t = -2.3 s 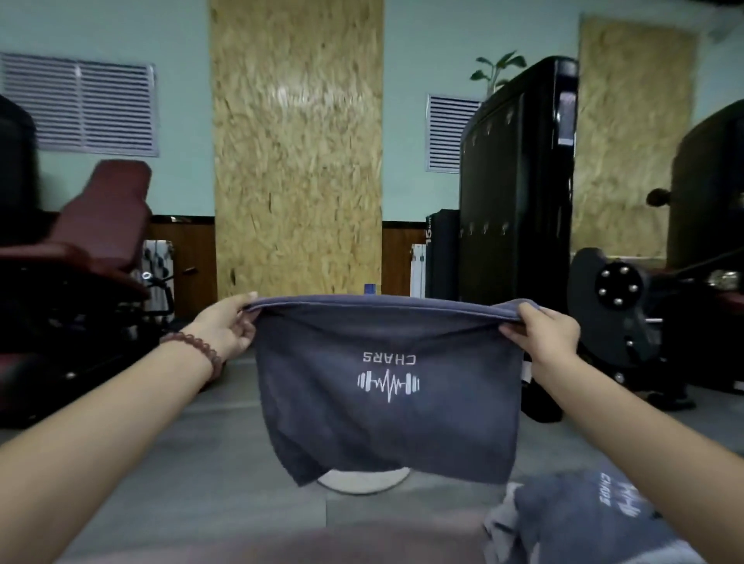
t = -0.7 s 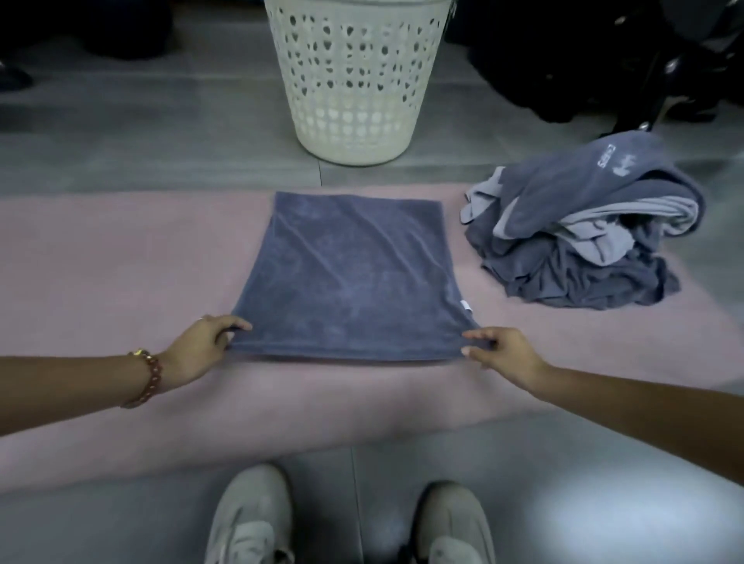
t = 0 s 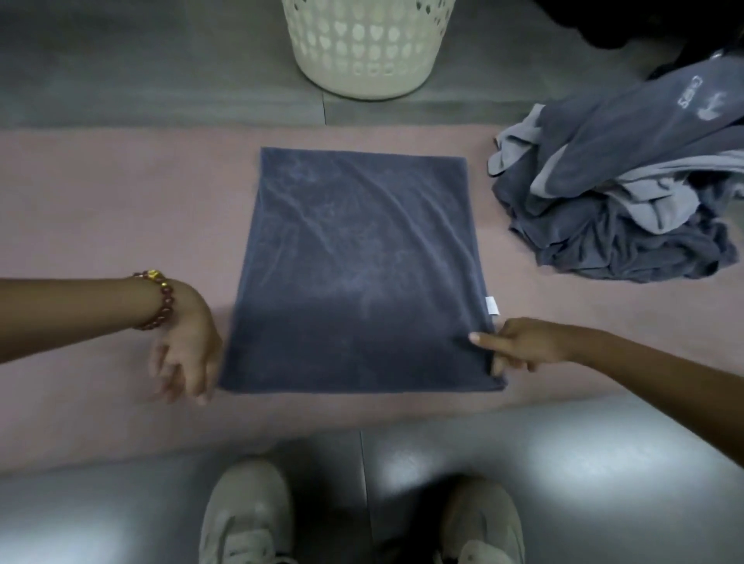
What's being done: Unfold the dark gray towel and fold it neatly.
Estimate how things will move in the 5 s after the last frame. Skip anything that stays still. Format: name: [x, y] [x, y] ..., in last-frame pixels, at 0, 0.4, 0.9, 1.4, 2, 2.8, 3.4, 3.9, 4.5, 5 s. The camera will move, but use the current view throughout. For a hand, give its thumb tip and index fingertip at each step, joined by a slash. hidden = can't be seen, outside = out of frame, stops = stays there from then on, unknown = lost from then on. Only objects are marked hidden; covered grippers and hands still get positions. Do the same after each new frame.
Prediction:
dark gray towel with logo: [363, 273] [364, 278] [364, 255] [363, 240] [361, 268] [364, 260] [368, 224] [364, 207] [363, 204] [365, 196]
left hand: [210, 395]/[196, 396] [279, 215]/[280, 204] [271, 150]/[272, 145] [321, 191]/[321, 171] [286, 216]/[280, 196] [252, 377]/[298, 348] [245, 195]/[257, 197] [273, 153]/[272, 164] [265, 141]/[264, 150] [259, 156]/[255, 165]
right hand: [470, 350]/[501, 384] [452, 205]/[461, 196] [468, 157]/[465, 141] [391, 198]/[386, 179] [434, 266]/[440, 239] [481, 379]/[458, 359] [496, 228]/[494, 244] [457, 161]/[459, 175] [455, 147]/[458, 155] [459, 173]/[479, 174]

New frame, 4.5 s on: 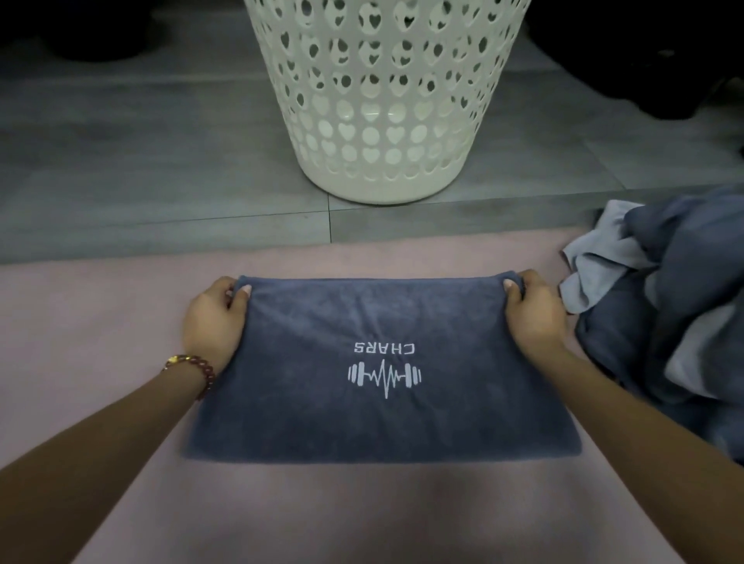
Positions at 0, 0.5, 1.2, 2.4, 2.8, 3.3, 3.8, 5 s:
dark gray towel with logo: [381, 367] [384, 369] [387, 397] outside outside outside outside [612, 538]
left hand: [242, 285]/[242, 294] [222, 326]/[217, 333] [220, 408]/[198, 407] [216, 463]/[219, 438] [227, 454]/[220, 425] [266, 563]/[268, 467] [404, 505]/[410, 420] [719, 561]/outside
right hand: [514, 279]/[517, 286] [525, 323]/[554, 318] [594, 423]/[579, 390] [607, 487]/[605, 493] [612, 488]/[614, 501] outside/[549, 503] outside outside

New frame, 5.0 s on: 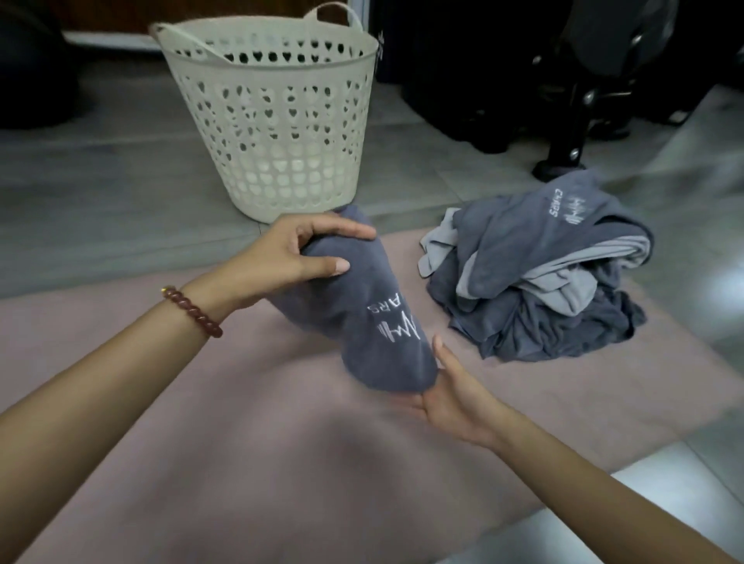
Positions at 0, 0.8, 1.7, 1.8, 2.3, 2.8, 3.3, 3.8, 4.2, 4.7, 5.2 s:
dark gray towel with logo: [360, 302] [339, 286] [343, 373] [345, 377] [345, 383] [344, 387] [345, 382] [344, 381] [348, 378] [349, 376] [296, 350]
left hand: [350, 270]/[374, 238] [264, 262]/[272, 226] [279, 387]/[271, 367] [280, 393]/[273, 375] [298, 356]/[279, 350] [314, 334]/[314, 320] [314, 322]/[312, 321] [334, 347]/[334, 328] [338, 363]/[338, 331] [296, 393]/[306, 368] [223, 342]/[235, 323]
right hand: [423, 341]/[387, 355] [405, 260]/[402, 238] [397, 383]/[398, 381] [405, 397]/[407, 392] [398, 360]/[409, 347] [394, 339]/[397, 336] [402, 332]/[408, 333] [379, 344]/[385, 320] [365, 370]/[385, 332] [389, 380]/[412, 346] [325, 339]/[293, 302]

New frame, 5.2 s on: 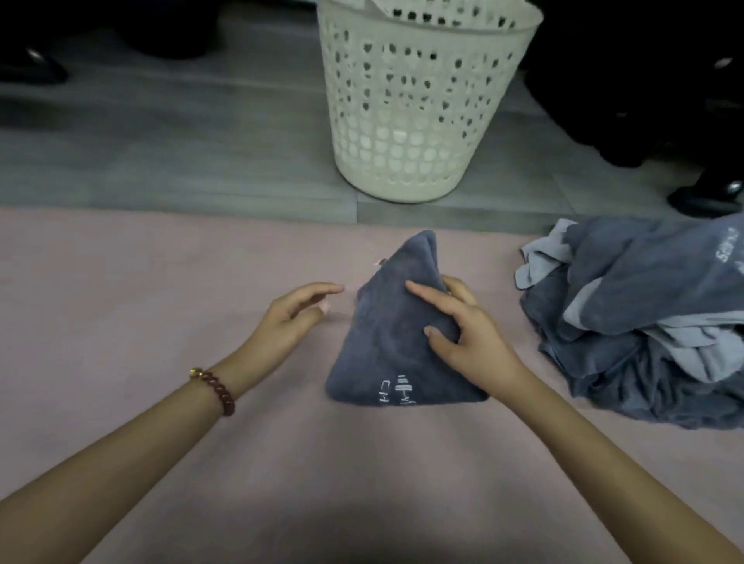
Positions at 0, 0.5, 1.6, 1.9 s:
dark gray towel with logo: [398, 335] [66, 111] [74, 270] [65, 293]
left hand: [327, 307]/[344, 292] outside [7, 285]/outside outside
right hand: [430, 332]/[407, 286] [102, 127]/[62, 93] [108, 321]/[98, 302] [98, 362]/[68, 344]

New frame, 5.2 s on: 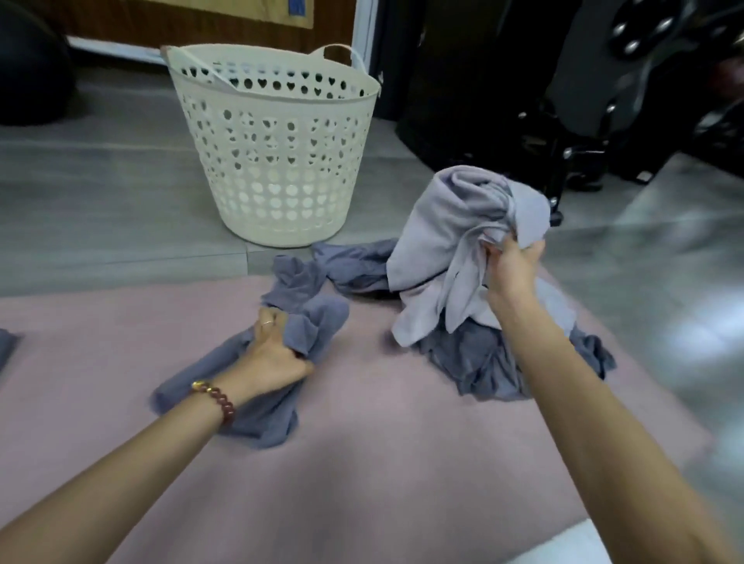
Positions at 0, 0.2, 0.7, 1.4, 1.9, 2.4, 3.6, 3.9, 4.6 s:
dark gray towel with logo: [267, 372] [299, 375] [287, 364] [347, 422] [344, 431] [314, 305] [315, 384] [317, 382] [310, 401]
light gray towel: [465, 250] [499, 266] [494, 285] stops
left hand: [313, 363]/[296, 328] [317, 355]/[319, 334] [293, 361]/[298, 337] [275, 411]/[269, 369] [315, 373]/[311, 350] [265, 342]/[270, 332] [244, 388]/[247, 399] [216, 397]/[226, 393] [181, 373]/[185, 383]
right hand: [503, 237]/[517, 225] [508, 274]/[536, 251] [298, 361]/[310, 315] [422, 357]/[428, 332] [297, 393]/[310, 345] [360, 271]/[379, 247] [351, 354]/[348, 338] [419, 374]/[411, 355] [389, 413]/[393, 404]

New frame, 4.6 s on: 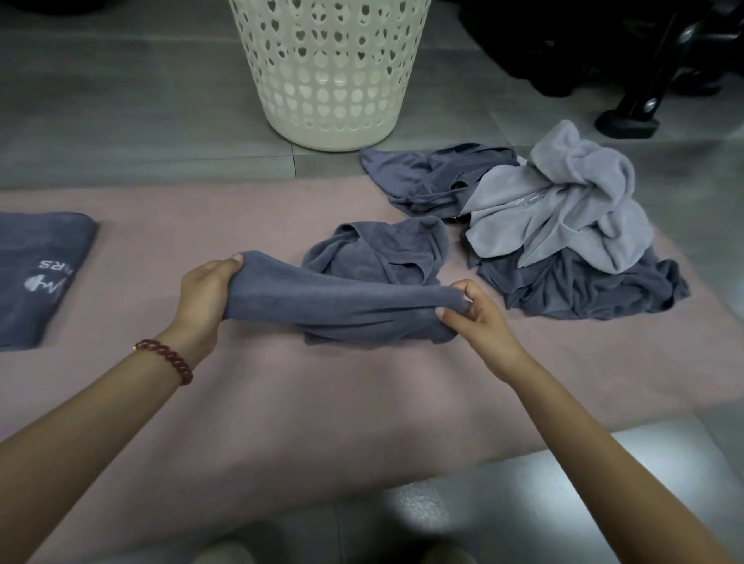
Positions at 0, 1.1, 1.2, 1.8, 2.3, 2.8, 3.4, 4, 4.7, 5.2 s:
dark gray towel with logo: [360, 291] [339, 313] [338, 307] outside hidden hidden hidden outside [302, 281] [296, 273]
left hand: [240, 254]/[246, 263] [200, 297]/[213, 301] [197, 294]/[209, 297] unknown
right hand: [437, 310]/[442, 301] [427, 332]/[434, 346] [437, 317]/[441, 332] outside unknown

